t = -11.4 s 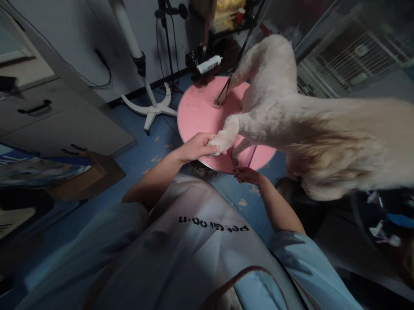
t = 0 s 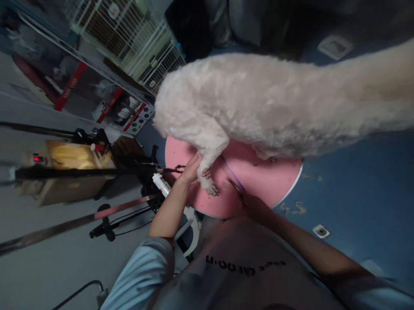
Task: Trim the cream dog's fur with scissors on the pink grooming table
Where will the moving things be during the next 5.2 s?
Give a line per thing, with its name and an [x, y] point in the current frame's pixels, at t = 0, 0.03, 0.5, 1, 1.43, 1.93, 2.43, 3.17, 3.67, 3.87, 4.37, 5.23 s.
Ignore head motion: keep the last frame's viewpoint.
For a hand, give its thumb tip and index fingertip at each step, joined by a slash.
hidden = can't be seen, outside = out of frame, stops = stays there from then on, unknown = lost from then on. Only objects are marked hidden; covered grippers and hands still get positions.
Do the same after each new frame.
cream dog: [259, 102] [257, 100] [253, 108] [236, 115] [237, 113] [243, 111] [247, 107] [263, 101] [271, 90] [272, 91] [274, 86] [273, 92]
steel grooming scissors: [238, 191] [236, 191] [225, 180] [225, 179] [223, 189] [224, 189] [233, 178] [221, 171] [207, 180] [203, 182] [204, 180] [210, 177]
left hand: [205, 152]/[204, 164] [205, 152]/[205, 163] [204, 152]/[204, 156] [205, 152]/[202, 157] [208, 150]/[205, 154] [209, 148]/[206, 150] [205, 141]/[202, 147] [204, 140]/[202, 146] [201, 143]/[195, 152] [196, 142]/[193, 153] [198, 140]/[193, 150] [195, 142]/[190, 156]
right hand: [245, 201]/[238, 195] [245, 201]/[238, 195] [246, 182]/[243, 177] [248, 186]/[243, 170] [248, 204]/[238, 180] [249, 204]/[241, 181] [254, 185]/[252, 180] [241, 176]/[237, 169] unknown

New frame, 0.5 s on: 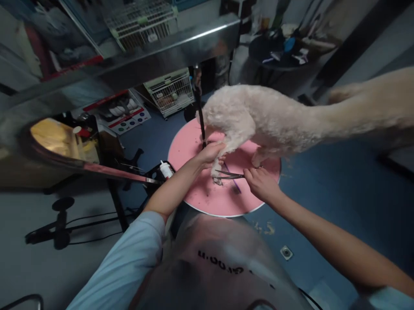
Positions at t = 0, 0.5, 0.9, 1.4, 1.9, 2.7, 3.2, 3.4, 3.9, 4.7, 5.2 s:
cream dog: [272, 119] [266, 119] [265, 118] [267, 119] [270, 117] [276, 117] [274, 117] [273, 119] [275, 116] [273, 119] [281, 121]
steel grooming scissors: [232, 176] [235, 171] [237, 176] [237, 176] [239, 174] [229, 169] [211, 178] [205, 181] [208, 178] [215, 174] [214, 173]
left hand: [227, 145]/[228, 147] [229, 145]/[229, 146] [230, 144]/[230, 146] [230, 144]/[230, 143] [229, 137]/[228, 141] [227, 137]/[227, 141] [218, 142]/[216, 146] [216, 140]/[214, 146] [220, 138]/[217, 143] [215, 140]/[212, 148] [217, 139]/[215, 146]
right hand: [250, 176]/[246, 174] [256, 174]/[251, 164] [259, 184]/[251, 167] [259, 185]/[253, 169] [257, 178]/[253, 176] [246, 172]/[242, 168] unknown

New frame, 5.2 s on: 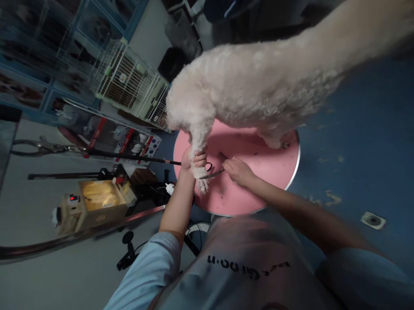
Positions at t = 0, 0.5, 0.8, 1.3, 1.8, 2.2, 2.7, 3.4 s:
cream dog: [252, 84] [252, 84] [254, 84] [258, 88] [250, 90] [244, 91] [257, 93] [242, 104]
steel grooming scissors: [215, 174] [202, 194] [204, 192] [224, 177] [234, 166] [232, 214] [256, 223] [238, 198]
purple grooming comb: [224, 158] [224, 158] [224, 158] [224, 158] [237, 159] [213, 209] [233, 197] [232, 207]
left hand: [196, 143]/[195, 153] [198, 141]/[201, 146] [199, 143]/[199, 146] [205, 143]/[203, 145] unknown
right hand: [227, 169]/[223, 170] [196, 194]/[193, 186] [199, 190]/[196, 184] [231, 180]/[232, 179] [243, 163]/[242, 161] [241, 198]/[236, 194] [262, 216]/[255, 206] [251, 203]/[254, 201]

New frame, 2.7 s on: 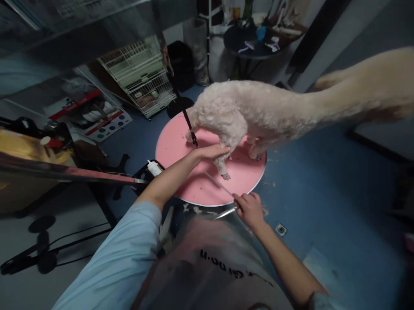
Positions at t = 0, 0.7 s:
steel grooming scissors: [227, 212] [213, 192]
purple grooming comb: [219, 185] [206, 198]
left hand: [231, 149]/[229, 157] [227, 138]/[232, 157]
right hand: [234, 206]/[229, 198] [224, 197]/[226, 196]

